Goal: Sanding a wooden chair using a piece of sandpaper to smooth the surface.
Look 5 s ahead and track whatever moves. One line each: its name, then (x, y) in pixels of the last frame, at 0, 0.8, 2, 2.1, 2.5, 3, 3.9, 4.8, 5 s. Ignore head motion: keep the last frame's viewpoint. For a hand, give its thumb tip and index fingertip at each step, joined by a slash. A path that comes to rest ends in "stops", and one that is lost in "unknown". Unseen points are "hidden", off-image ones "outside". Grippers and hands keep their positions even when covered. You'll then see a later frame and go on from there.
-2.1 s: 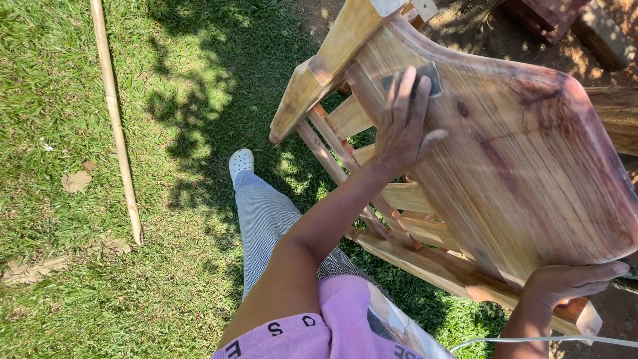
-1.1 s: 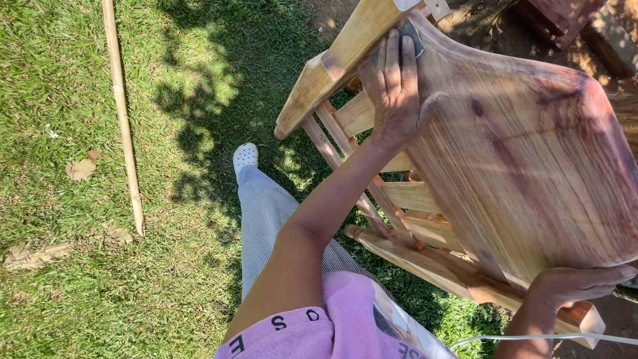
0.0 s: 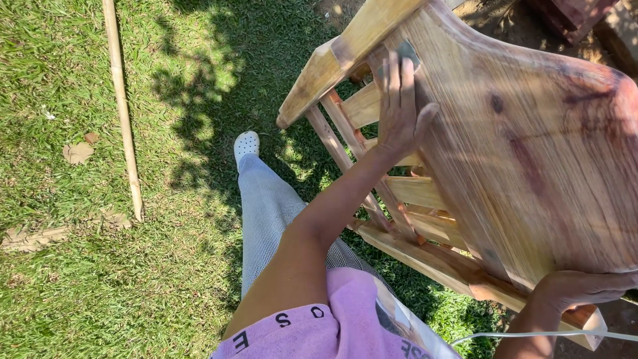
small gray piece of sandpaper: (402, 57) (517, 132) (489, 18) (466, 20) (449, 14) (443, 31) (571, 241) (576, 256) (543, 140)
left hand: (445, 113)/(416, 66) (509, 198)/(529, 143) (515, 98)/(500, 28) (503, 79)/(465, 23) (485, 86)/(463, 25) (479, 92)/(453, 35) (548, 289)/(584, 255) (550, 296)/(592, 268) (553, 201)/(554, 155)
right hand: (601, 275)/(636, 280) (598, 271)/(635, 279) outside/(595, 257) outside/(596, 258) (618, 276)/(609, 269) (635, 280)/(626, 265) (610, 290)/(588, 290) (613, 291)/(593, 296) (601, 287)/(585, 295)

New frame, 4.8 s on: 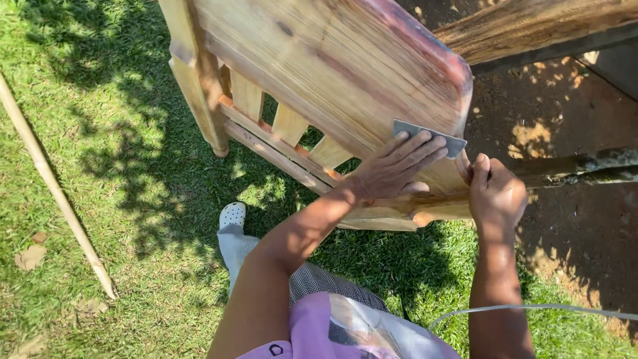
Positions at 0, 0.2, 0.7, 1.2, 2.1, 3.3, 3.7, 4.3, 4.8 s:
small gray piece of sandpaper: (430, 139) (314, 43) (345, 127) (240, 76) (222, 76) (358, 140) (370, 154) (364, 150) (374, 161)
left hand: (433, 187)/(441, 141) (365, 95)/(324, 51) (365, 173)/(355, 133) (281, 103)/(247, 80) (270, 94)/(236, 68) (377, 170)/(358, 137) (374, 177)/(364, 142) outside outside
right hand: (481, 156)/(476, 171) (477, 159)/(475, 175) (481, 171)/(474, 178) (482, 170)/(478, 176) (473, 160)/(470, 171) (470, 212)/(468, 211) (364, 205)/(367, 188) (356, 153)/(368, 151) (373, 160)/(384, 169)

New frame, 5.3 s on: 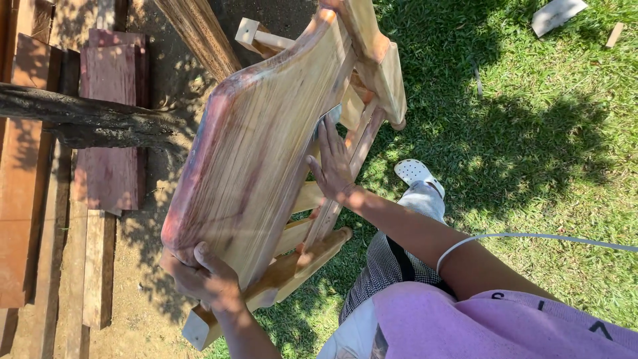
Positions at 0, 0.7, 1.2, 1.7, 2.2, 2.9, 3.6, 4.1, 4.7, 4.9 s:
small gray piece of sandpaper: (330, 119) (351, 62) (350, 63) (324, 120) (337, 84) (339, 97) (354, 89) (323, 105) (328, 92) (336, 80)
left hand: (199, 248)/(178, 241) (201, 241)/(190, 248) (199, 245)/(190, 249) (197, 250)/(191, 254) (195, 252)/(183, 245) (200, 248)/(176, 246) (199, 242)/(182, 244) (198, 243)/(172, 243) (198, 244)/(179, 243) (200, 243)/(182, 245)
right hand: (307, 156)/(323, 122) (333, 86)/(348, 60) (336, 81)/(350, 58) (319, 158)/(319, 119) (328, 115)/(335, 87) (333, 112)/(345, 86) (357, 88)/(363, 79) (314, 139)/(321, 110) (309, 129)/(329, 94) (305, 125)/(325, 84)

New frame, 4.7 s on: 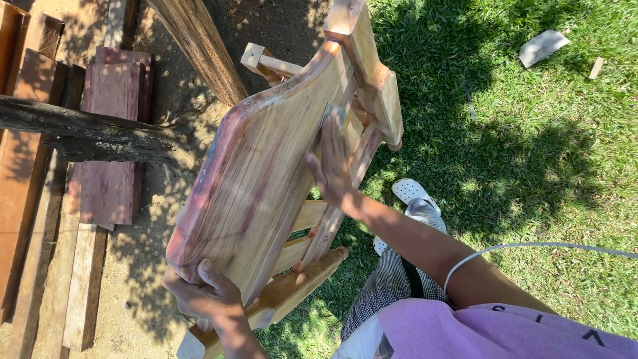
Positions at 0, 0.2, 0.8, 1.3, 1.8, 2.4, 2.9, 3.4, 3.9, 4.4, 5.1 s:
small gray piece of sandpaper: (334, 115) (341, 104) (345, 66) (348, 70) (341, 93) (287, 169) (293, 154) (303, 111) (227, 198) (228, 303) hidden
left hand: (204, 260)/(185, 260) (206, 259)/(187, 261) (206, 263)/(191, 267) (203, 262)/(193, 268) (206, 269)/(192, 269) (304, 215)/(290, 192) (311, 178)/(293, 149) (327, 122)/(302, 104) (264, 175)/(221, 212) (238, 312)/(231, 307) (455, 277)/(444, 282)
right hand: (315, 150)/(334, 117) (312, 146)/(331, 107) (319, 110)/(339, 74) (318, 113)/(341, 78) (314, 130)/(336, 94) (308, 213)/(291, 185) (377, 86)/(361, 74) (466, 64)/(454, 55) (402, 7)/outside (456, 84)/(446, 78) (498, 170)/(496, 172)

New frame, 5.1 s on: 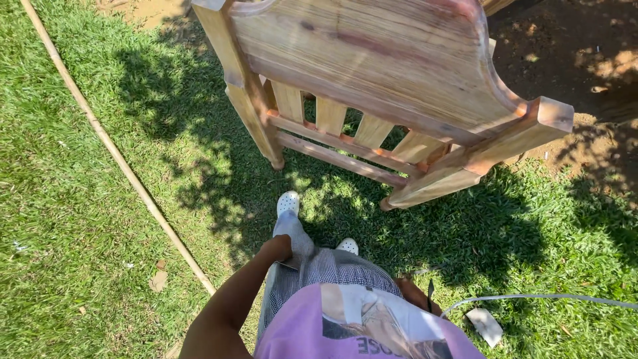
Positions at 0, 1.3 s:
left hand: (292, 254)/(285, 247) (242, 259)/(238, 263)
right hand: (390, 285)/(387, 284) (355, 312)/(353, 306)

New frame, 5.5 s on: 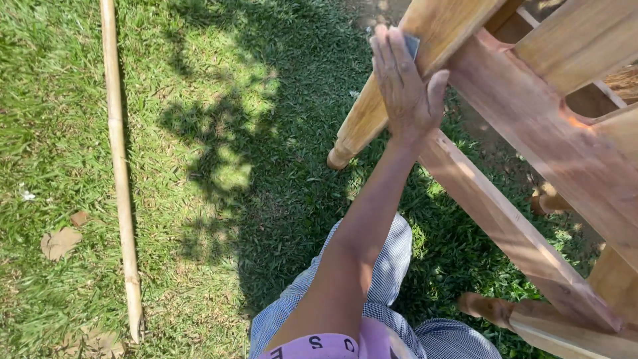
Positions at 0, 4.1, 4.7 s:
small gray piece of sandpaper: (407, 48) outside outside
left hand: (439, 75)/(388, 41) outside outside

